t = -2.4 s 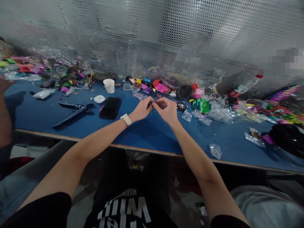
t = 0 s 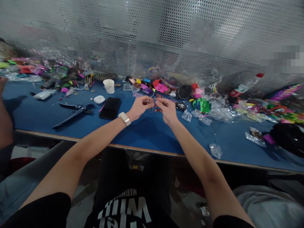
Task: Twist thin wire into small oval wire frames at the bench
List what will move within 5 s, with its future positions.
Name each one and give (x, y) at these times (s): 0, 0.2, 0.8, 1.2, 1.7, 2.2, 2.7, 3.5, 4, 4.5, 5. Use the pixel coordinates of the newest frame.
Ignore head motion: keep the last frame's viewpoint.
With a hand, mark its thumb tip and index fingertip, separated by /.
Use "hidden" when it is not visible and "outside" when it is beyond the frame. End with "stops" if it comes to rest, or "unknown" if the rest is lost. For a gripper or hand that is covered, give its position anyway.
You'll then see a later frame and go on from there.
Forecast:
left hand: (156, 105)/(153, 102) (155, 103)/(151, 100) (156, 102)/(153, 100) (155, 100)/(153, 100) (157, 100)/(153, 101) (157, 100)/(153, 101) (158, 99)/(153, 101) (159, 102)/(153, 105) (155, 105)/(154, 107) stops

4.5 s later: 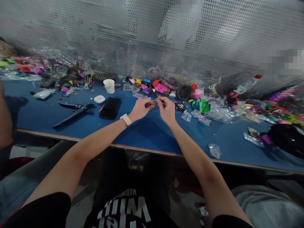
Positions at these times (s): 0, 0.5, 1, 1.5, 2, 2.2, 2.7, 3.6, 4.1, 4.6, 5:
oval wire frame: (155, 104) (155, 105) (155, 104) (155, 104) (155, 104) (155, 104) (155, 105) (155, 107) (156, 110) (153, 104) (154, 102)
left hand: (153, 106)/(153, 108) (155, 106)/(154, 108) (158, 107)/(153, 110) (151, 104)/(153, 107) (151, 103)/(153, 105) (151, 104)/(153, 106) (151, 104)/(152, 107) (152, 107)/(152, 109) (157, 112)/(153, 114) (154, 105)/(151, 108) (154, 104)/(150, 106)
right hand: (156, 99)/(156, 100) (157, 98)/(156, 102) (158, 98)/(156, 102) (156, 99)/(158, 102) (156, 100)/(157, 102) (157, 102)/(157, 102) (158, 103)/(157, 103) (156, 104)/(158, 105) (159, 106)/(158, 110) (154, 103)/(155, 104) (156, 102)/(156, 103)

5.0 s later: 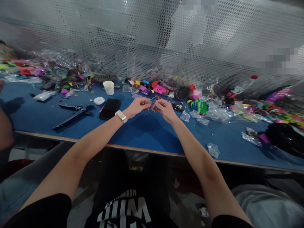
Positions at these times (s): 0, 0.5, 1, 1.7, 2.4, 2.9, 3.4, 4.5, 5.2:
oval wire frame: (152, 103) (153, 103) (153, 102) (153, 103) (153, 103) (154, 105) (153, 105) (150, 108) (152, 120)
left hand: (153, 105)/(149, 107) (154, 104)/(150, 105) (153, 105)/(150, 105) (151, 102)/(150, 105) (154, 102)/(152, 108) (153, 103)/(152, 109) (152, 104)/(150, 110) (154, 104)/(149, 107) (139, 101)/(141, 98)
right hand: (155, 103)/(155, 104) (157, 102)/(156, 106) (155, 101)/(155, 104) (153, 102)/(154, 101) (153, 101)/(152, 103) (154, 101)/(154, 103) (152, 102)/(153, 104) (152, 103)/(153, 104) (154, 107)/(156, 111)

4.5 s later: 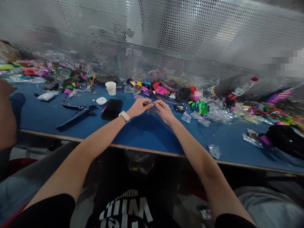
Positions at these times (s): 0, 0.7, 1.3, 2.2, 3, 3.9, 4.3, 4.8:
oval wire frame: (152, 108) (154, 120) stops
small clear packet of copper-brown parts: (159, 98) (159, 98) (159, 99) (155, 102) (152, 103) (154, 105) stops
left hand: (156, 104)/(151, 108) (141, 101)/(143, 99) (146, 107)/(147, 103) (151, 104)/(150, 108) (152, 107)/(150, 109) (137, 103)/(131, 99) (139, 105)/(134, 95) (138, 108)/(136, 96)
right hand: (154, 103)/(154, 105) (155, 108)/(157, 111) (159, 100)/(159, 99) (157, 100)/(157, 102) (152, 105)/(153, 104) (153, 107)/(153, 107) (151, 107)/(153, 108) (151, 109)/(152, 109)

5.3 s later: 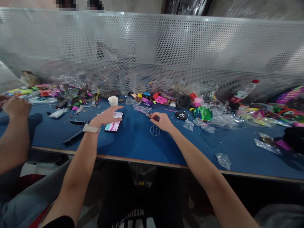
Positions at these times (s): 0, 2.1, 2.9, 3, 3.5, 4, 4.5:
small clear packet of copper-brown parts: (152, 117) (151, 115) (154, 114) (153, 114) (154, 112) stops
right hand: (150, 120)/(152, 120) (152, 116)/(151, 117) (155, 115)/(152, 116) (155, 115)/(152, 115) (153, 112)/(158, 112) (155, 113)/(156, 114) (154, 114)/(154, 111)

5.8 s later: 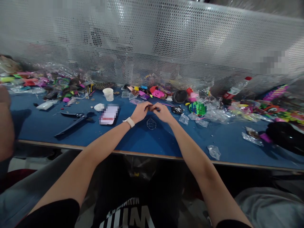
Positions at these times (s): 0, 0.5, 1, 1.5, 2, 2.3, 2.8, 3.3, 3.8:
small clear packet of copper-brown parts: (152, 108) (152, 106) (152, 106) (152, 108) (152, 112) (152, 112) (157, 111) (156, 112) (152, 108)
left hand: (147, 108)/(152, 107) (146, 106)/(151, 105) (147, 106)/(150, 106) (147, 107)/(151, 106) (149, 108)/(151, 110) (149, 108)/(152, 109) (151, 106)/(153, 106) (151, 104)/(152, 103) (151, 103)/(152, 103)
right hand: (153, 111)/(151, 111) (153, 109)/(152, 106) (155, 107)/(154, 105) (156, 111)/(152, 109) (157, 118)/(153, 116) (158, 118)/(155, 115) (159, 111)/(157, 105) (155, 106)/(154, 107) (154, 106)/(154, 103)

